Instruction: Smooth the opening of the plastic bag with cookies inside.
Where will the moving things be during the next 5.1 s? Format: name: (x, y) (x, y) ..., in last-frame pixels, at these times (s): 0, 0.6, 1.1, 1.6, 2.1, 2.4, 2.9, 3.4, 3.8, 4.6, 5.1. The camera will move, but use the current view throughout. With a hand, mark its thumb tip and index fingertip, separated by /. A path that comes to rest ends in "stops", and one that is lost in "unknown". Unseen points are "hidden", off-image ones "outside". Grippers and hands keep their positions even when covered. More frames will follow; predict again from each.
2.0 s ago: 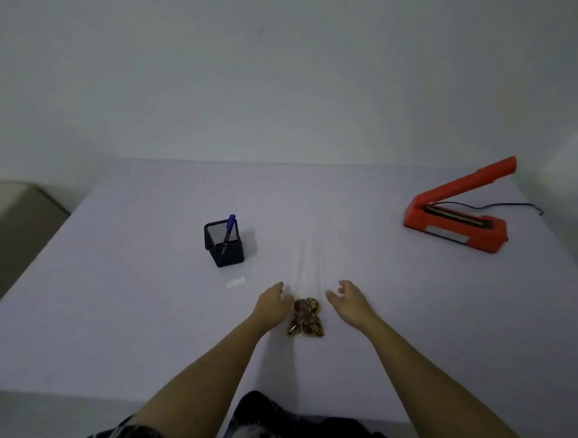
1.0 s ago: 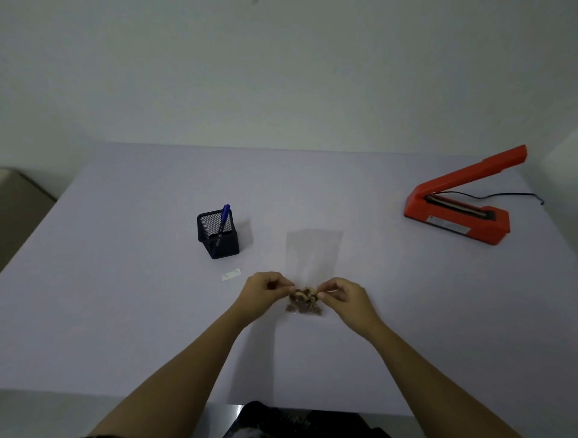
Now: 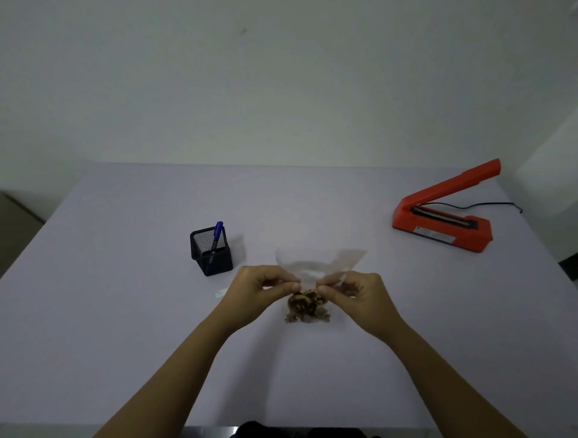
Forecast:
clear plastic bag of cookies: (309, 290) (312, 298) (308, 309) (307, 320) (306, 319) (304, 318) (303, 313) stops
left hand: (298, 285)/(302, 283) (296, 286)/(302, 280) (294, 300)/(300, 292) (298, 309)/(297, 306) (297, 311)/(295, 313) (293, 307)/(295, 303) (296, 302)/(294, 271) (296, 302)/(288, 257) (292, 302)/(301, 297) (299, 293)/(299, 264) (297, 292)/(296, 272)
right hand: (321, 291)/(319, 285) (323, 292)/(318, 284) (317, 305)/(314, 300) (317, 316)/(316, 303) (319, 316)/(309, 311) (316, 308)/(308, 305) (311, 305)/(309, 275) (312, 306)/(323, 256) (315, 307)/(309, 302) (311, 305)/(312, 262) (313, 303)/(313, 270)

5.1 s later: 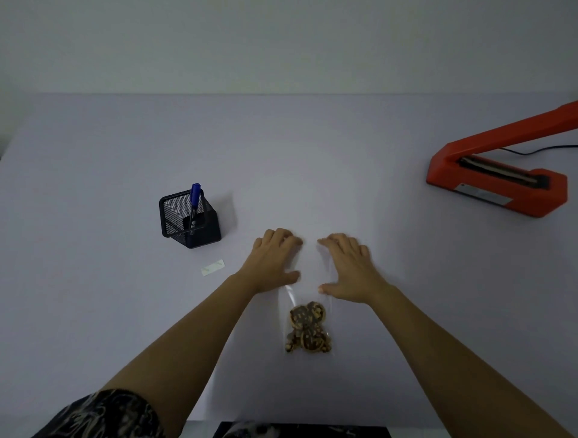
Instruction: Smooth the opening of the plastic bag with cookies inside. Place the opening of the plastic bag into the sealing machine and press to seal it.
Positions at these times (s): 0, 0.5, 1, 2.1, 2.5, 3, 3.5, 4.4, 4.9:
clear plastic bag of cookies: (308, 299) (308, 298) (307, 298) (309, 298) (309, 297) (317, 312) stops
red heat sealing machine: (497, 179) (497, 179) (497, 179) (497, 179) (497, 179) (497, 179) (497, 179) (468, 208) (456, 254)
left hand: (299, 271)/(298, 245) (296, 287)/(293, 274) (296, 287)/(296, 263) (299, 287)/(297, 230) (296, 264)/(295, 231) (305, 235)/(310, 207) (425, 202)/(421, 170) (408, 218)/(411, 185) (389, 258)/(396, 219)
right hand: (319, 286)/(319, 244) (319, 292)/(313, 289) (318, 290)/(315, 264) (316, 296)/(326, 231) (323, 256)/(326, 229) (357, 234)/(365, 212) (508, 228)/(551, 210) (482, 262)/(523, 234) (470, 316)/(514, 285)

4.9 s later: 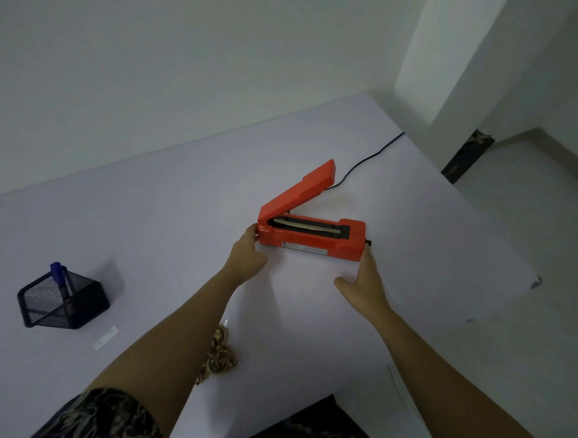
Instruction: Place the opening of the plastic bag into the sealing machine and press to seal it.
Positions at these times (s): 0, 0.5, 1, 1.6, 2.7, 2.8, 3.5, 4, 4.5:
clear plastic bag of cookies: (222, 336) (222, 336) (222, 336) (209, 318) (294, 296) (293, 291) stops
left hand: (260, 258)/(258, 225) (214, 260)/(201, 237) (180, 288)/(162, 289) (190, 285)/(191, 281) (287, 263)/(290, 273) (286, 259)/(290, 269) (291, 251)/(296, 261) stops
right hand: (336, 278)/(357, 241) (303, 281)/(313, 267) (203, 282)/(225, 269) (214, 275)/(214, 276) (313, 256)/(309, 260) (313, 253)/(311, 262) (304, 151)/(307, 128) (334, 180)/(334, 164) (346, 212)/(348, 200)

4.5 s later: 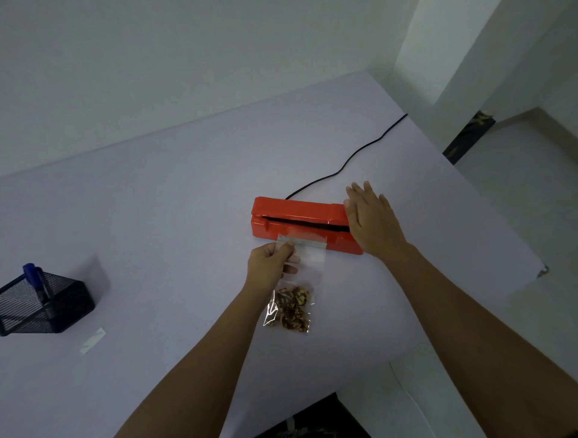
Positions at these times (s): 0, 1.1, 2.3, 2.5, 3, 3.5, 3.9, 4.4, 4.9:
clear plastic bag of cookies: (295, 282) (293, 284) (295, 284) (294, 283) (296, 279) (294, 279) (296, 274) (303, 269) (310, 265)
left hand: (290, 244)/(294, 254) (289, 245)/(292, 257) (289, 245)/(293, 256) (290, 245)/(293, 257) (289, 246)/(294, 255) (289, 245)/(293, 255) (287, 231)/(290, 242) (286, 231)/(291, 241) (296, 225)/(301, 229)
right hand: (349, 202)/(350, 188) (351, 209)/(350, 192) (349, 206)/(349, 190) (343, 206)/(342, 182) (291, 167)/(285, 151) (284, 89)/(277, 66) (344, 223)/(352, 200) stops

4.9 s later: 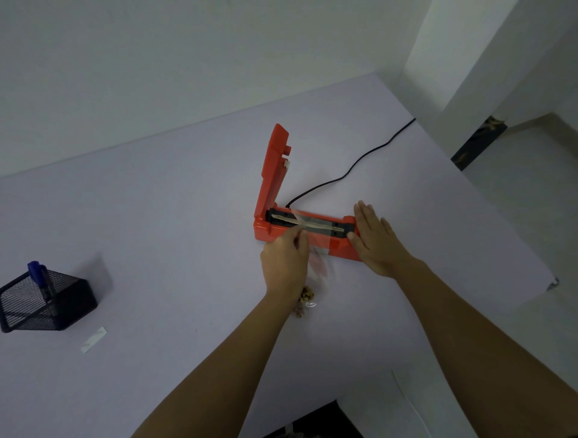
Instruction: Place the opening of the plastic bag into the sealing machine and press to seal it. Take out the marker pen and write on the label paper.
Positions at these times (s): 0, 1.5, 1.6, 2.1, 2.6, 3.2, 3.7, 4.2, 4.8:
clear plastic bag of cookies: (312, 270) (272, 289) (245, 295) (184, 350) (196, 330) (187, 350) stops
red heat sealing machine: (310, 230) (320, 217) stops
blue marker pen: (42, 285) (42, 285) (42, 285) (42, 285) (42, 285) (42, 285) (42, 285) (19, 285) (13, 260)
left hand: (300, 229)/(304, 234) (245, 266)/(253, 267) (224, 275)/(231, 275) (158, 316)/(171, 320) (168, 294)/(176, 299) (139, 297)/(132, 291) (40, 318)/outside (39, 311)/outside outside
right hand: (350, 233)/(359, 205) (336, 244)/(328, 250) (296, 267)/(278, 278) (201, 319)/(200, 325) (207, 289)/(213, 285) (191, 278)/(199, 261) (46, 278)/(60, 255) (12, 271)/(16, 264) (36, 228)/(32, 236)

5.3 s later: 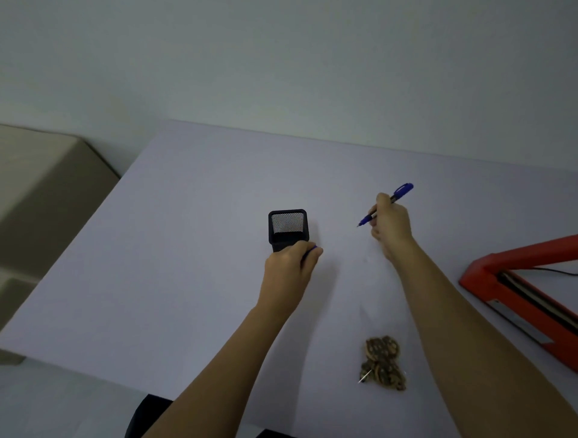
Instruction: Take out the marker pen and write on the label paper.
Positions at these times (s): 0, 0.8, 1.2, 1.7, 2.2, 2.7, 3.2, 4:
blue marker pen: (386, 204) (354, 260) (354, 271) (342, 289) (342, 295) stops
small blue marker cap: (312, 250) (254, 291) stops
left hand: (318, 248)/(315, 250) (255, 294)/(251, 292) (270, 284)/(265, 280) (295, 298)/(289, 281) (296, 308)/(296, 296) (297, 295)/(297, 291) (300, 306)/(296, 300) (297, 285)/(290, 283)
right hand: (377, 199)/(367, 214) (336, 249)/(332, 258) (329, 262)/(330, 263) (319, 275)/(322, 277) stops

